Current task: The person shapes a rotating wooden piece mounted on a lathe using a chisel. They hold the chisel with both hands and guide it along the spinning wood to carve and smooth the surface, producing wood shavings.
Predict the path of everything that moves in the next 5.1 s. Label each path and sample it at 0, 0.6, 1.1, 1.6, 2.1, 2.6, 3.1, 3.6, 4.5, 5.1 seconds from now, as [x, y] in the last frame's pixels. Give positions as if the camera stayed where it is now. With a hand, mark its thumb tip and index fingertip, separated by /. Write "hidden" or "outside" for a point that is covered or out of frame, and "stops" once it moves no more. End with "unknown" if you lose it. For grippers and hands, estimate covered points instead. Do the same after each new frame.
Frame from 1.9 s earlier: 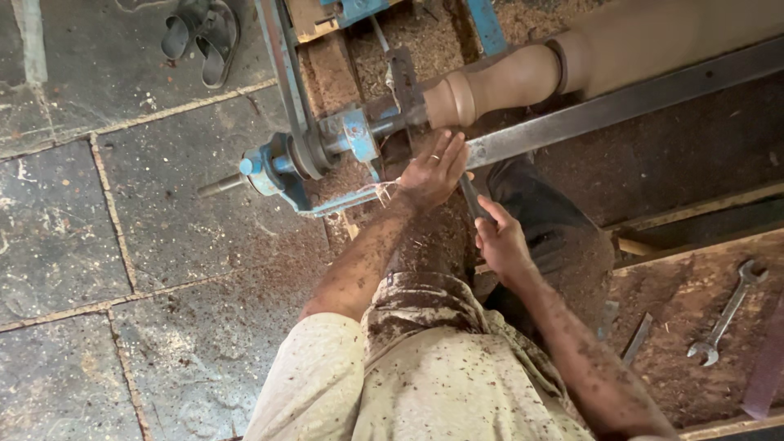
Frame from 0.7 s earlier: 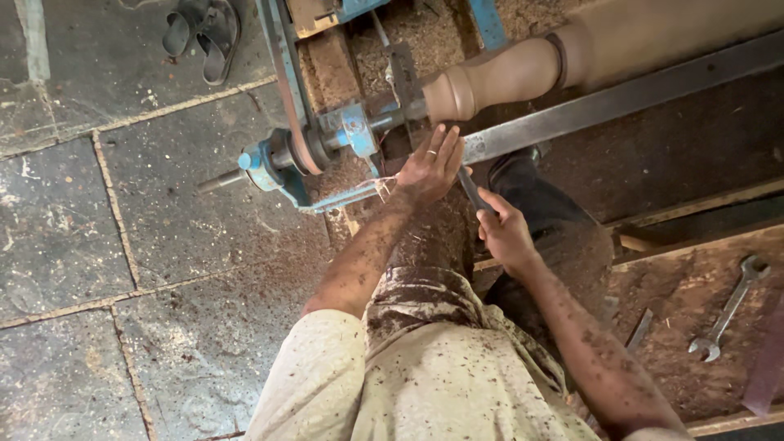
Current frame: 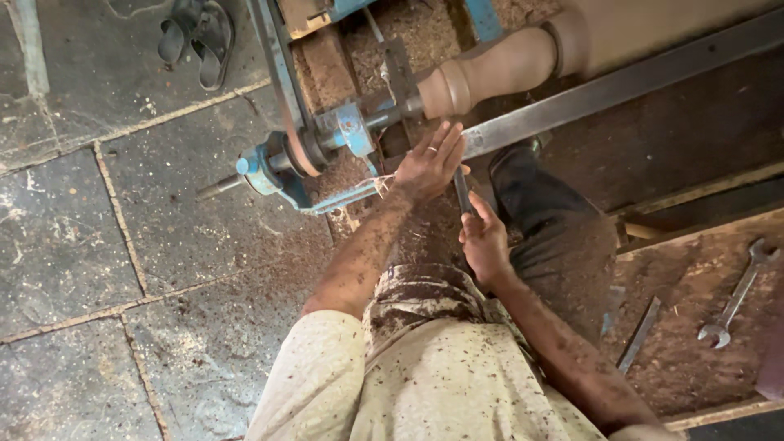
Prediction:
right hand: [464, 218]/[467, 196] [462, 222]/[468, 199] [461, 220]/[466, 197] [463, 217]/[468, 194] [467, 216]/[470, 193] [470, 212]/[471, 189] [473, 211]/[474, 189] [480, 205]/[478, 184] [466, 216]/[468, 193] [455, 223]/[461, 199]

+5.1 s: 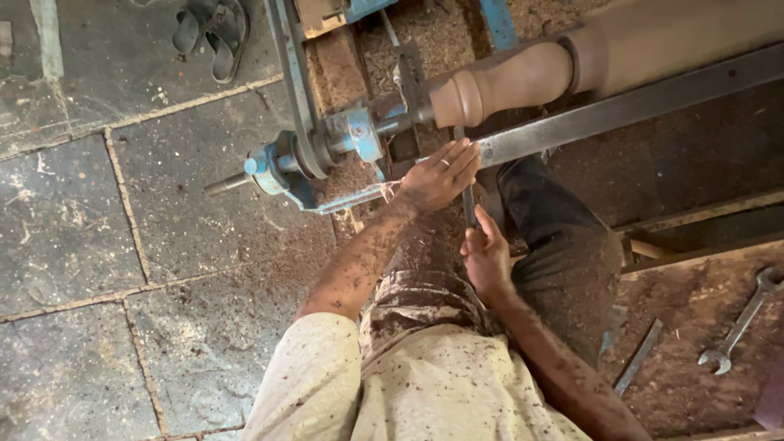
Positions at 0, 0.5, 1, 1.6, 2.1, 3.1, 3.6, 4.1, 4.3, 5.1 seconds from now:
dark steel turning chisel: [469, 205] [467, 204] [473, 203] [480, 203] [536, 211] [622, 164] [698, 290] stops
flat steel chisel with pointed tang: [637, 358] [637, 358] [637, 358] [637, 358] [637, 358] [637, 358] [640, 322] [522, 162] [507, 148] [480, 120]
left hand: [473, 179]/[476, 155] [474, 177]/[475, 151] [466, 174]/[474, 149] [462, 170]/[468, 147] [378, 254]/[376, 254] [389, 209]/[375, 187] [438, 198]/[436, 178] [456, 163]/[479, 146] [469, 165]/[480, 144] [472, 164]/[476, 137]
right hand: [467, 232]/[474, 207] [478, 227]/[482, 202] [489, 221]/[489, 196] [496, 214]/[492, 190] [513, 232]/[519, 209] [564, 213]/[575, 193] [597, 315]/[606, 309] [480, 210]/[465, 209] [461, 203]/[452, 199] [448, 204]/[463, 182]

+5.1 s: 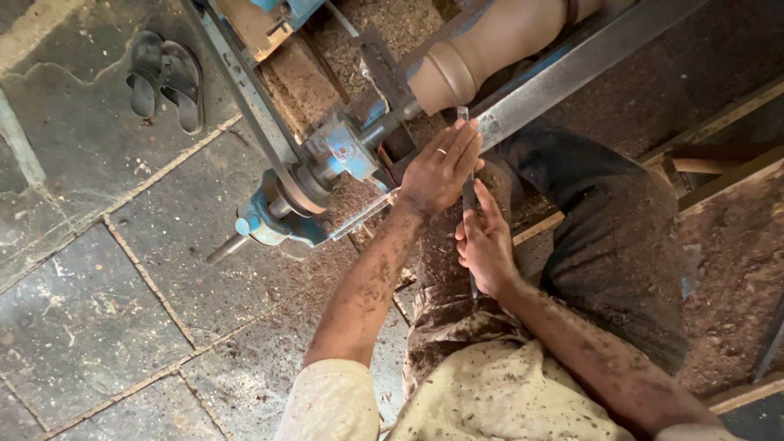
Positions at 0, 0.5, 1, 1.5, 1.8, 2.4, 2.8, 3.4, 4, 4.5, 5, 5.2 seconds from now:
flat steel chisel with pointed tang: [468, 202] [484, 222] [493, 230] [510, 221] [525, 207] [549, 191] [560, 179] [550, 156] [539, 151] stops
left hand: [482, 163]/[477, 134] [484, 164]/[480, 132] [483, 159]/[475, 134] [475, 159]/[478, 134] [474, 158]/[483, 129] [473, 162]/[492, 126] [470, 165]/[493, 128] [475, 154]/[492, 117] stops
right hand: [467, 215]/[477, 183] [465, 212]/[476, 182] [476, 211]/[481, 184] [494, 208]/[493, 182] [505, 201]/[501, 174] [528, 189]/[517, 163] [540, 180]/[526, 156] [548, 164]/[534, 143] [543, 165]/[529, 143] stops

